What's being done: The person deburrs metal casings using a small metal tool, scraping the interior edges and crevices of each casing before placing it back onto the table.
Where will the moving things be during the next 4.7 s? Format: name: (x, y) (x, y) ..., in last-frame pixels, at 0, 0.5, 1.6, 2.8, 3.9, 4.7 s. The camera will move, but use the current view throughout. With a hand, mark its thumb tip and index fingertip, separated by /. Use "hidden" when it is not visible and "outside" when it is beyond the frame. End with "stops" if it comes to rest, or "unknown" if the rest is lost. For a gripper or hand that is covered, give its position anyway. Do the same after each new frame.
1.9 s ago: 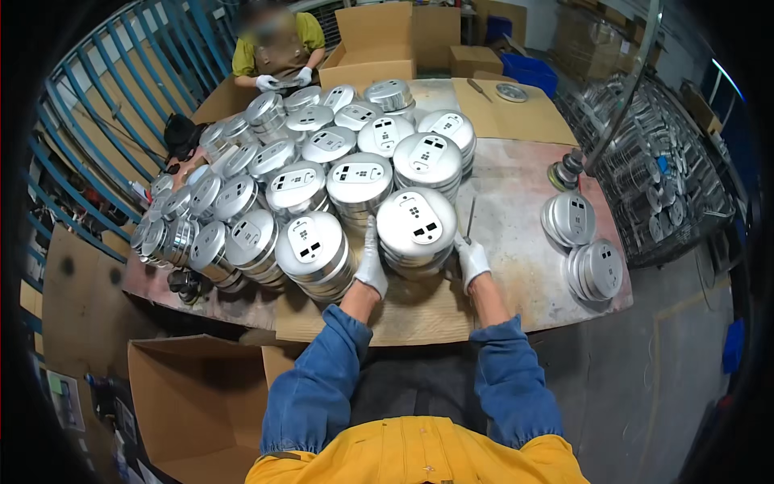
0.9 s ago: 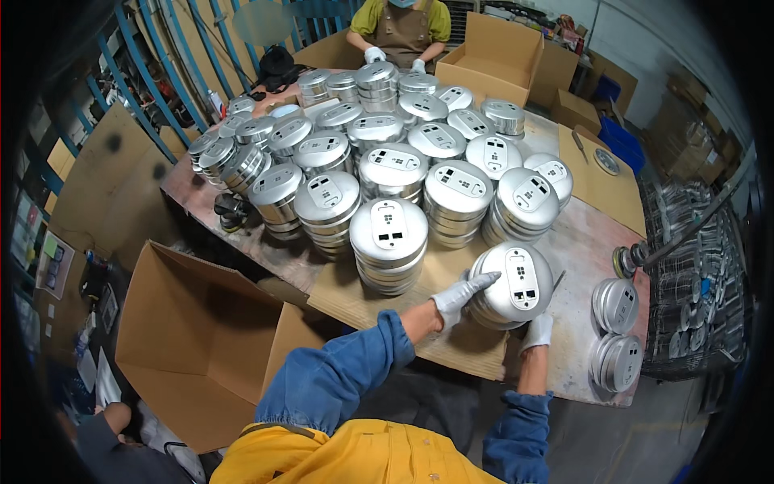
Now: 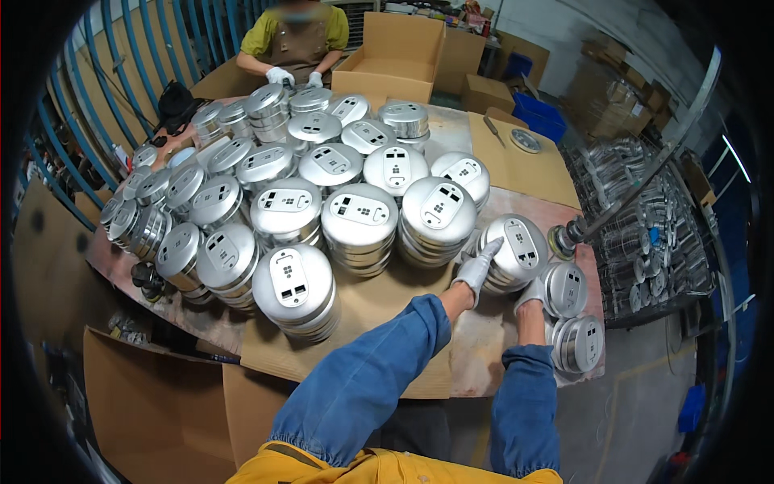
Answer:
tall stack of metal casings: (510, 252) (503, 234) (495, 232) stops
small metal file: hidden hidden (564, 313) (515, 330) (556, 267) (536, 352)
short stack of metal casings: (576, 344) (576, 344) (576, 344) (480, 348) (477, 349) (486, 347)
short stack of metal casings: (562, 289) (562, 289) (562, 289) (562, 289) (539, 306) (538, 327)
round metal casing: (585, 344) (585, 344) (585, 344) (473, 348) (476, 352) (492, 350)
left hand: (500, 238)/(482, 252) (488, 237)/(470, 253) (438, 270)/(411, 230) (468, 372)/(434, 326) (461, 374)/(429, 333) (474, 342)/(462, 313)
right hand: (533, 266)/(522, 258) (524, 252)/(519, 252) (565, 302)/(577, 302) (505, 343)/(503, 341) (552, 281)/(552, 284) (523, 360)/(530, 361)

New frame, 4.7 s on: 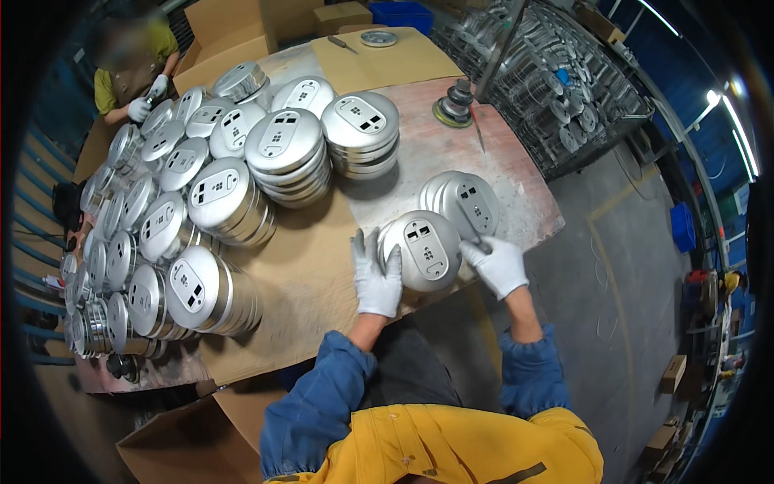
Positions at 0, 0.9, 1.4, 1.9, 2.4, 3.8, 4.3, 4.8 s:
small metal file: (473, 232) (364, 360) (368, 327) (366, 329) (372, 325) (345, 337) (343, 337) (352, 335)
round metal casing: (422, 250) (334, 319) (321, 309) (319, 304) (328, 303) (314, 315) stops
left hand: (398, 251)/(373, 229) (319, 324)/(330, 314) (317, 312)/(306, 307) (319, 311)/(304, 303) (321, 311)/(304, 308) (307, 318)/(298, 315) (313, 325)/(302, 319) (311, 324)/(300, 320)
right hand: (461, 247)/(474, 244) (383, 347)/(367, 339) (386, 349)/(377, 324) (389, 351)/(376, 330) (398, 340)/(386, 325) (375, 348)/(360, 336) (374, 347)/(357, 333) (384, 352)/(363, 335)

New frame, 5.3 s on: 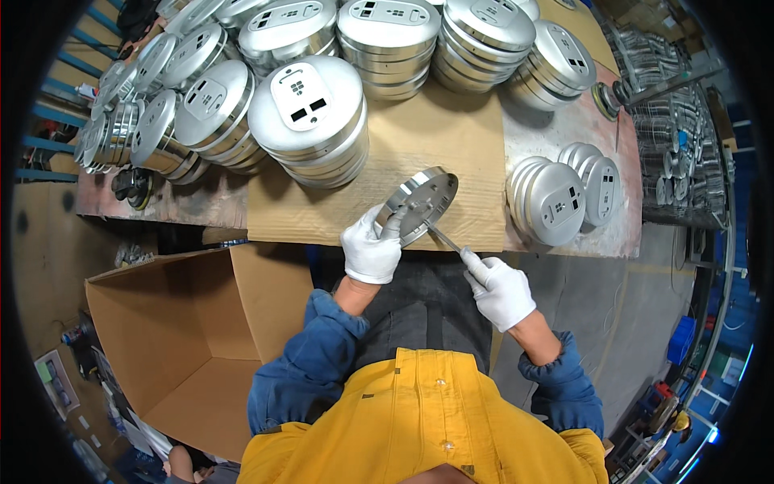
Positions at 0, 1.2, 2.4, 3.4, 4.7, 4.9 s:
small metal file: (451, 244) (437, 243) (438, 245) (436, 243) (477, 187) (445, 245)
round metal casing: (418, 207) (415, 204) (412, 206) (421, 209) (407, 195) (412, 201)
left hand: (402, 212)/(392, 205) (398, 209)/(387, 203) (396, 212)/(387, 209) (412, 219)/(399, 212) (395, 195)/(388, 192) (396, 203)/(386, 202)
right hand: (470, 276)/(464, 251) (467, 278)/(451, 251) (466, 276)/(452, 251) (463, 266)/(454, 246) (482, 219)/(495, 190) (467, 274)/(461, 249)

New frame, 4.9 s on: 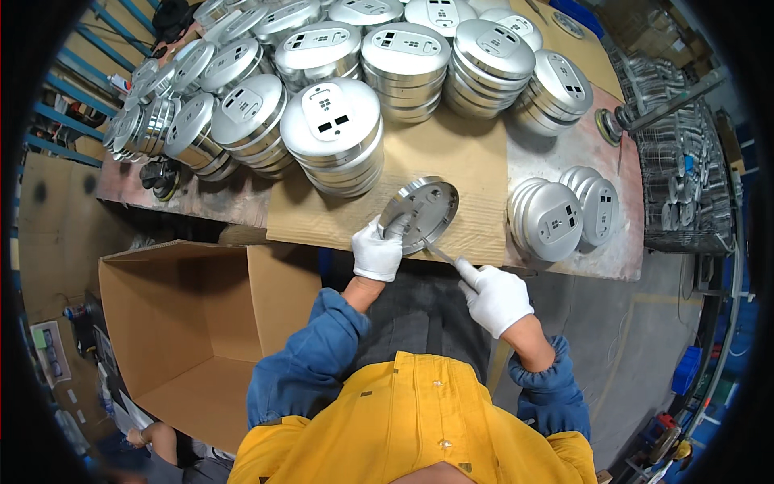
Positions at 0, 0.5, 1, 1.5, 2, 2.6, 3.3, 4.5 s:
left hand: (404, 217)/(395, 215) (413, 228)/(405, 222) (406, 221)/(398, 216) (414, 232)/(404, 227) (402, 224)/(395, 218) (403, 227)/(401, 219) (404, 225)/(398, 219) (410, 232)/(407, 228)
right hand: (466, 284)/(462, 261) (455, 280)/(453, 263) (463, 281)/(456, 262) (463, 276)/(454, 260) (449, 297)/(444, 268) (461, 286)/(449, 265) (456, 302)/(443, 270) (459, 283)/(450, 260)

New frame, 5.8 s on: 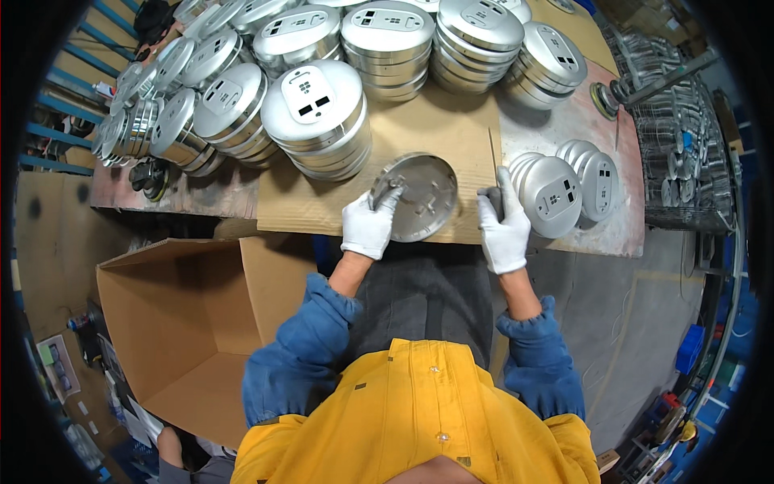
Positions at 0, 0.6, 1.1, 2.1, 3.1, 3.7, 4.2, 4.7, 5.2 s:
small metal file: (493, 167) (435, 242) (429, 241) (433, 242) (426, 240) (471, 222) (477, 162) (437, 241) (429, 236)
left hand: (399, 196)/(395, 189) (405, 212)/(396, 203) (409, 212)/(398, 206) (404, 215)/(392, 208) (404, 215)/(393, 208) (384, 202)/(381, 199) (400, 198)/(393, 194) (402, 201)/(396, 197) (407, 212)/(397, 203)
right hand: (476, 203)/(495, 172) (454, 269)/(450, 247) (457, 274)/(446, 246) (461, 272)/(448, 245) (457, 265)/(444, 242) (446, 247)/(474, 218) (463, 194)/(477, 165) (458, 265)/(452, 244) (457, 258)/(449, 240)

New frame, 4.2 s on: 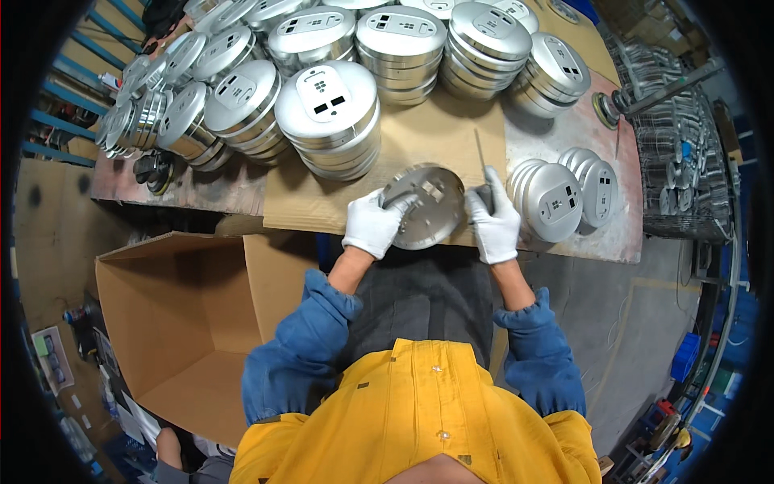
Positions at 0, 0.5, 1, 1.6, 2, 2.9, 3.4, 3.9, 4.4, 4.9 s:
small metal file: (483, 166) (442, 242) (434, 237) (431, 242) (435, 243) (428, 244) (487, 187) (473, 213) (437, 238) (429, 241)
round metal casing: (423, 206) (421, 202) (426, 206) (410, 199) (421, 206) (404, 202) (429, 201) (418, 198) (426, 204) (418, 202)
left hand: (406, 200)/(399, 195) (409, 202)/(402, 198) (413, 213)/(404, 204) (400, 199)/(394, 193) (409, 211)/(397, 206) (392, 201)/(382, 196) (401, 199)/(395, 196) (404, 196)/(396, 193) (408, 208)/(399, 200) (402, 206)/(392, 199)
right hand: (468, 197)/(482, 169) (462, 266)/(456, 246) (461, 259)/(454, 242) (450, 276)/(442, 248) (459, 268)/(451, 248) (448, 279)/(437, 248) (460, 215)/(482, 190) (478, 245)/(477, 213) (457, 261)/(453, 241) (453, 273)/(445, 244)

